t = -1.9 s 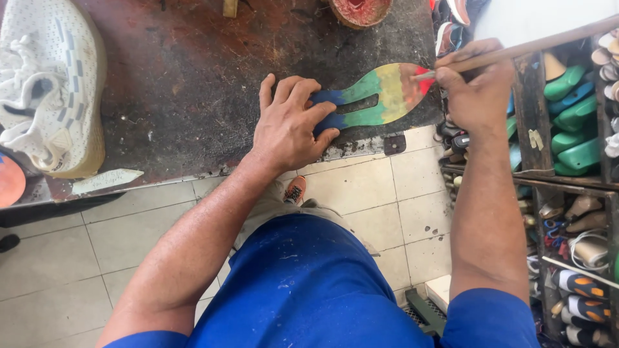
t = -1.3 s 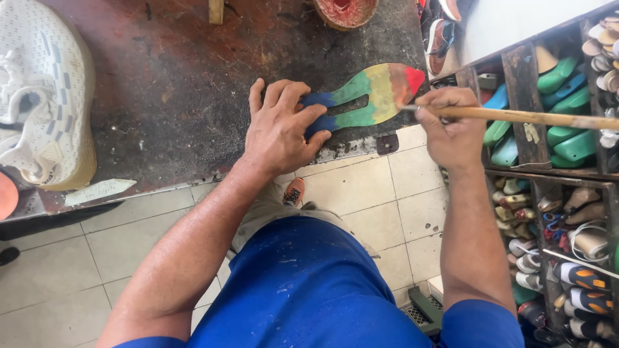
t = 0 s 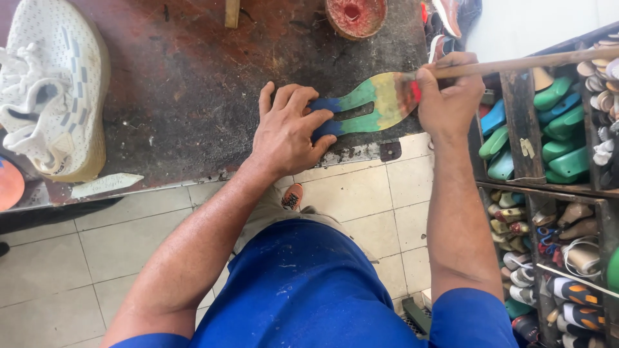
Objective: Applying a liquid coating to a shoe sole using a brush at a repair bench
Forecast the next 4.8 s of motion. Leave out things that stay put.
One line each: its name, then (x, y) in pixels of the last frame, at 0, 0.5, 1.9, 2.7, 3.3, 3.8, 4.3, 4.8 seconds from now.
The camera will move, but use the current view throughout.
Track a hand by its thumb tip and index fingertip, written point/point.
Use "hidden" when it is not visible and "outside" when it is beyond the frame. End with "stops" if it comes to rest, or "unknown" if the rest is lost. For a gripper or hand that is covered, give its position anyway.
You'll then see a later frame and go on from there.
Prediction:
long wooden-handled paintbrush: (513, 65) (512, 60) (501, 1) (481, 71) (485, 81) (482, 61) (484, 93) (502, 82)
left hand: (333, 140)/(327, 119) (333, 138)/(328, 115) (326, 142)/(322, 102) (325, 141)/(320, 102) (324, 140)/(319, 119) stops
right hand: (425, 69)/(438, 66) (406, 92)/(414, 86) outside (392, 77)/(405, 75) (379, 76)/(393, 77) (387, 79)/(401, 76) (378, 93)/(392, 90) (428, 68)/(442, 70)

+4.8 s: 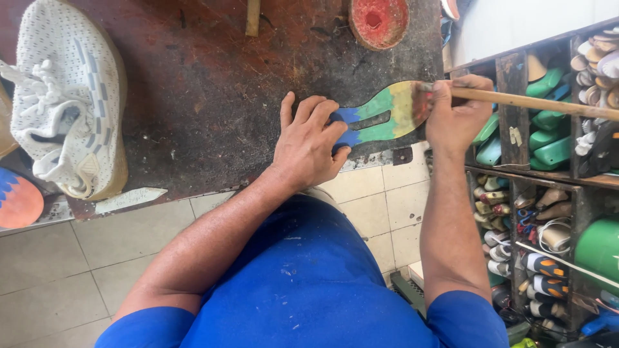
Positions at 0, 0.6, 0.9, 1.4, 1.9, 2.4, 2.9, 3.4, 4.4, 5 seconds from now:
long wooden-handled paintbrush: (517, 101) (513, 90) (517, 92) (509, 86) outside (497, 22) (496, 30) (505, 139) (513, 142) (508, 164)
right hand: (446, 80)/(460, 83) (429, 75)/(442, 76) (434, 79)/(449, 80) (391, 92)/(406, 90) (398, 9)/outside outside/(453, 6) (442, 5)/outside (434, 122)/(455, 122) (433, 112)/(443, 115) (425, 125)/(434, 130)

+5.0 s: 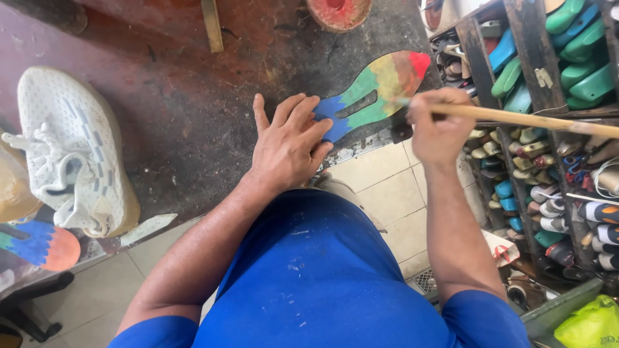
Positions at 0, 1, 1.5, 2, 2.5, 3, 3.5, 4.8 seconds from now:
long wooden-handled paintbrush: (511, 117) (514, 117) (504, 153) (506, 162) (518, 114) (544, 66) outside (469, 74)
left hand: (329, 144)/(328, 125) (329, 144)/(326, 125) (328, 145)/(326, 125) (328, 144)/(326, 126) (328, 146)/(326, 126) (327, 145)/(325, 131) (323, 152)/(318, 122) (316, 146)/(306, 116)
right hand: (413, 95)/(423, 99) (424, 89)/(427, 101) (397, 119)/(399, 127) (401, 105)/(409, 116) (425, 86)/(431, 91) (468, 27)/(479, 37) outside (380, 77)/(396, 74)

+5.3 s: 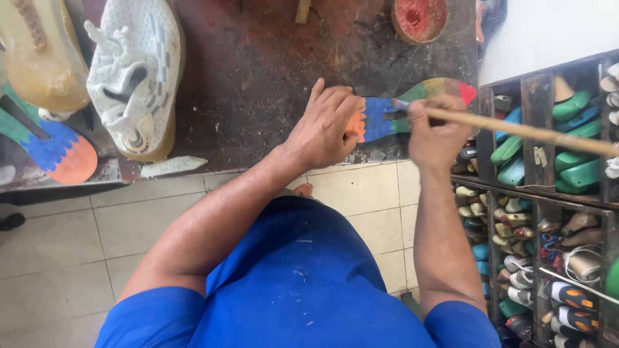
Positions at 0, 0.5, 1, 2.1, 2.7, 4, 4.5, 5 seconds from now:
long wooden-handled paintbrush: (508, 127) (513, 130) (520, 126) (495, 128) (499, 102) (568, 23) outside (518, 78)
right hand: (415, 100)/(426, 103) (414, 104)/(432, 106) (420, 99)/(432, 99) (385, 103)/(403, 105) (400, 93)/(416, 93) (449, 20)/(455, 8) (459, 7)/outside (503, 19)/(479, 26)

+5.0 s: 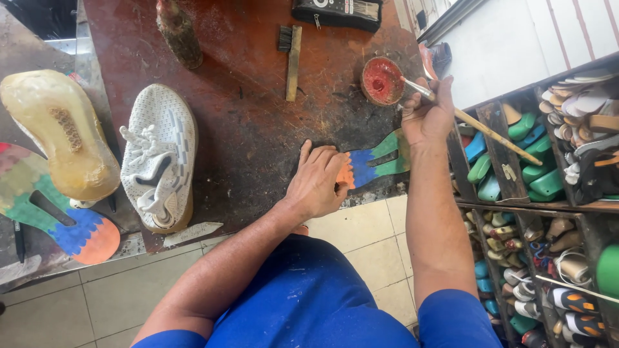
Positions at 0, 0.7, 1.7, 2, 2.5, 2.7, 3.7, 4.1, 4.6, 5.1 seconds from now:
long wooden-handled paintbrush: (471, 121) (469, 190) (481, 186) (487, 191) (474, 200) (461, 205) (467, 220) (467, 252) (496, 116) (486, 49)
right hand: (449, 80)/(432, 85) (391, 173)/(401, 173) (412, 159)/(425, 160) (423, 167)/(435, 169) (384, 176)/(394, 177) (370, 184)/(378, 184) (388, 178)/(396, 185) (371, 184)/(377, 191) (427, 103)/(428, 94) (400, 80)/(403, 70)

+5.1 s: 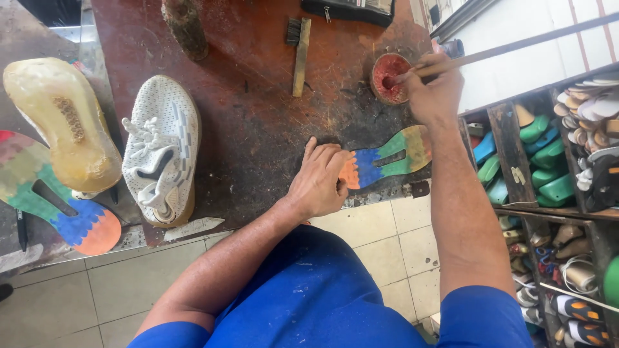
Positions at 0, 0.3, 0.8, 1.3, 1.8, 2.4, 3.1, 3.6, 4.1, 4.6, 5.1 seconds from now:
long wooden-handled paintbrush: (503, 49) (489, 90) (483, 104) (472, 161) (472, 165) (456, 163) (449, 165) (480, 160) (456, 169) (452, 148) (493, 100)
left hand: (339, 183)/(350, 155) (341, 187)/(350, 158) (343, 188)/(349, 164) (336, 193)/(345, 166) (334, 184)/(338, 164) (338, 182)/(336, 163) (339, 181)/(335, 175) (337, 181)/(335, 174) (338, 182)/(335, 175) (338, 182)/(332, 172) (328, 177)/(328, 177)
right hand: (411, 79)/(415, 69) (443, 73)/(446, 77) (443, 89)/(451, 69) (381, 151)/(392, 149) (390, 150)/(401, 153) (369, 151)/(379, 151) (355, 155)/(367, 154) (407, 142)/(417, 143) (361, 153)/(370, 152) (359, 154)/(369, 152) (431, 95)/(437, 87)

